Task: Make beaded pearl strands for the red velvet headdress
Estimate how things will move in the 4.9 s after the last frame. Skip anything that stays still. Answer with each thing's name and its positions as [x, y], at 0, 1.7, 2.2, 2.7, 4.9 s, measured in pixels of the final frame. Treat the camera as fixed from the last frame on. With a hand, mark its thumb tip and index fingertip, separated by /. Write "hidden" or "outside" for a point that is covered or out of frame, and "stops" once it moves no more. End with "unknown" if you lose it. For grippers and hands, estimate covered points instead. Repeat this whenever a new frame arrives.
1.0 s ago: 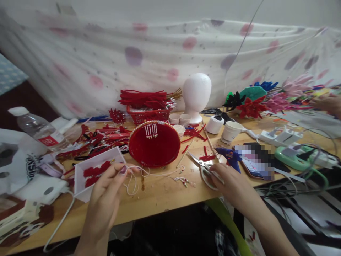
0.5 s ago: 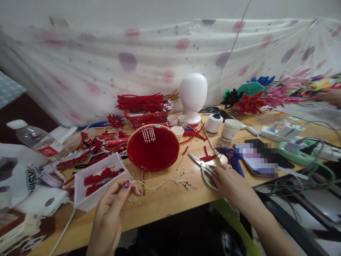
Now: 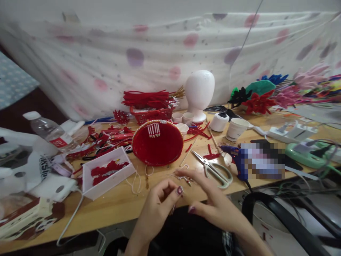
scissors with pale handles: [211, 168] hidden hidden hidden [208, 157]
length of white thread: [182, 193] [173, 165] [172, 171] [179, 176] hidden
left hand: [186, 186]/[179, 198] [165, 157]/[168, 159] [169, 168]/[173, 180] [173, 173]/[175, 188] [239, 236]/[240, 216]

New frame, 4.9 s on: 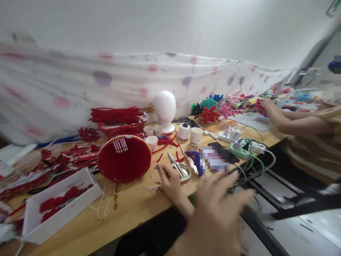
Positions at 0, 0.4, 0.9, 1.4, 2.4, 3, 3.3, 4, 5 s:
length of white thread: hidden hidden [153, 165] [148, 177] [148, 174] [145, 178] [147, 178] [150, 179] [140, 189]
small pearl bead strands: [155, 188] [155, 188] [155, 188] [154, 184] [153, 176] [148, 175] [151, 180] [156, 179] [156, 179]
left hand: [189, 223]/[190, 206] [137, 190]/[141, 184] [141, 188]/[143, 191] [143, 177]/[145, 180] [143, 179]/[144, 176] [141, 174]/[145, 180] [144, 178]/[148, 183] [148, 179]/[150, 190] [128, 184]/[129, 179]
right hand: [156, 168]/[154, 169] [161, 157]/[159, 166] [158, 157]/[156, 165] [149, 172]/[149, 183] [148, 165]/[147, 172] [147, 179]/[144, 188] [148, 179]/[141, 184] [152, 171]/[154, 185] [149, 175]/[155, 184]

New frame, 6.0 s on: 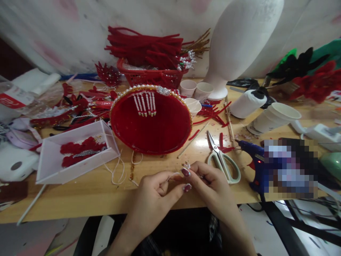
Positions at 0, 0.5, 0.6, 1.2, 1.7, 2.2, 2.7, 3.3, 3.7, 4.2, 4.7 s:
length of white thread: [174, 176] [176, 177] [176, 177] [183, 179] [179, 182] [180, 182] [166, 169] [182, 200] [183, 196] [181, 189] [182, 191]
small pearl bead strands: [187, 167] [187, 169] [187, 167] [176, 169] [172, 174] [173, 186] [174, 186] [168, 192] [164, 196] [159, 201] hidden
left hand: [186, 183]/[184, 185] [166, 171]/[171, 184] [169, 174]/[175, 186] [177, 183]/[178, 203] [177, 187]/[180, 207] [176, 165]/[183, 159] [163, 183]/[168, 168] [187, 199]/[178, 214] [179, 196]/[180, 196] [175, 195]/[173, 187] [173, 192]/[180, 195]
right hand: [183, 168]/[187, 184] [184, 168]/[190, 184] [184, 168]/[189, 182] [186, 167]/[185, 185] [183, 183]/[172, 187] [175, 198]/[177, 208] [183, 180]/[173, 194] [184, 187]/[182, 202] [187, 181]/[183, 193] [187, 180]/[182, 191] [185, 189]/[178, 197]

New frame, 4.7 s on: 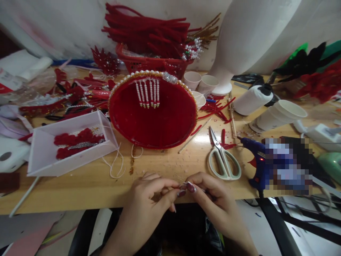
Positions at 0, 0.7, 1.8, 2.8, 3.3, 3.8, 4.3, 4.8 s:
right hand: [187, 184]/[180, 193] [186, 182]/[178, 182] [185, 171]/[184, 188] [181, 190]/[174, 198] [188, 181]/[182, 178] [186, 189]/[182, 184] [187, 184]/[183, 185] [184, 183]/[185, 190]

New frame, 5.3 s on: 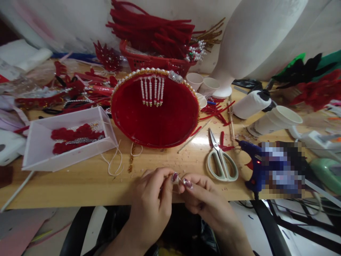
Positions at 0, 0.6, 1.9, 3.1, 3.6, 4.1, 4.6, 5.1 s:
length of white thread: [180, 181] [173, 183] [180, 182] [175, 174] [178, 174] [183, 181] [184, 182] [195, 194]
small pearl bead strands: hidden [173, 192] [167, 192] [173, 182] [174, 183] [171, 180] [175, 182] [178, 187]
left hand: [170, 176]/[176, 179] [167, 169]/[180, 169] [182, 172]/[178, 177] [177, 164]/[174, 168] [180, 165]/[176, 166] [179, 163]/[174, 166] [183, 165]/[176, 166] [186, 166]/[177, 170]
right hand: [184, 182]/[179, 196] [173, 190]/[171, 206] [186, 177]/[183, 187] [184, 176]/[177, 174] [185, 178]/[176, 174] [192, 189]/[185, 197] [189, 187]/[183, 185] [207, 214]/[193, 210]

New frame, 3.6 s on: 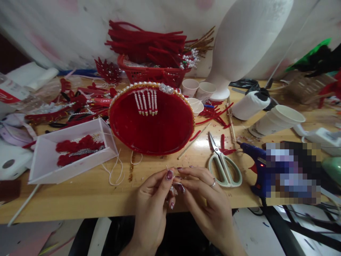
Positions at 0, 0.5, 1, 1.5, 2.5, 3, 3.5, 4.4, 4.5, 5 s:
length of white thread: [176, 181] [181, 189] [183, 191] [194, 203] [179, 183] [178, 183] [182, 187] [190, 182] [190, 182] [187, 184]
small pearl bead strands: [173, 191] [170, 189] [174, 190] [177, 196] [173, 192] [172, 186] [171, 198] [181, 180] [180, 180] [176, 183]
left hand: [178, 173]/[175, 173] [176, 171]/[173, 173] [181, 172]/[175, 174] [183, 173]/[177, 177] [174, 173]/[171, 178] [168, 172]/[168, 176] [173, 179]/[170, 182] [180, 181]/[173, 183] [181, 181]/[172, 183] [179, 179]/[171, 181]
right hand: [185, 185]/[175, 182] [190, 197]/[184, 206] [187, 196]/[180, 194] [206, 225]/[192, 220] [190, 190]/[181, 195] [189, 193]/[182, 199] [195, 182]/[196, 198] [197, 179]/[191, 184] [196, 179]/[191, 186] [196, 180]/[186, 180]

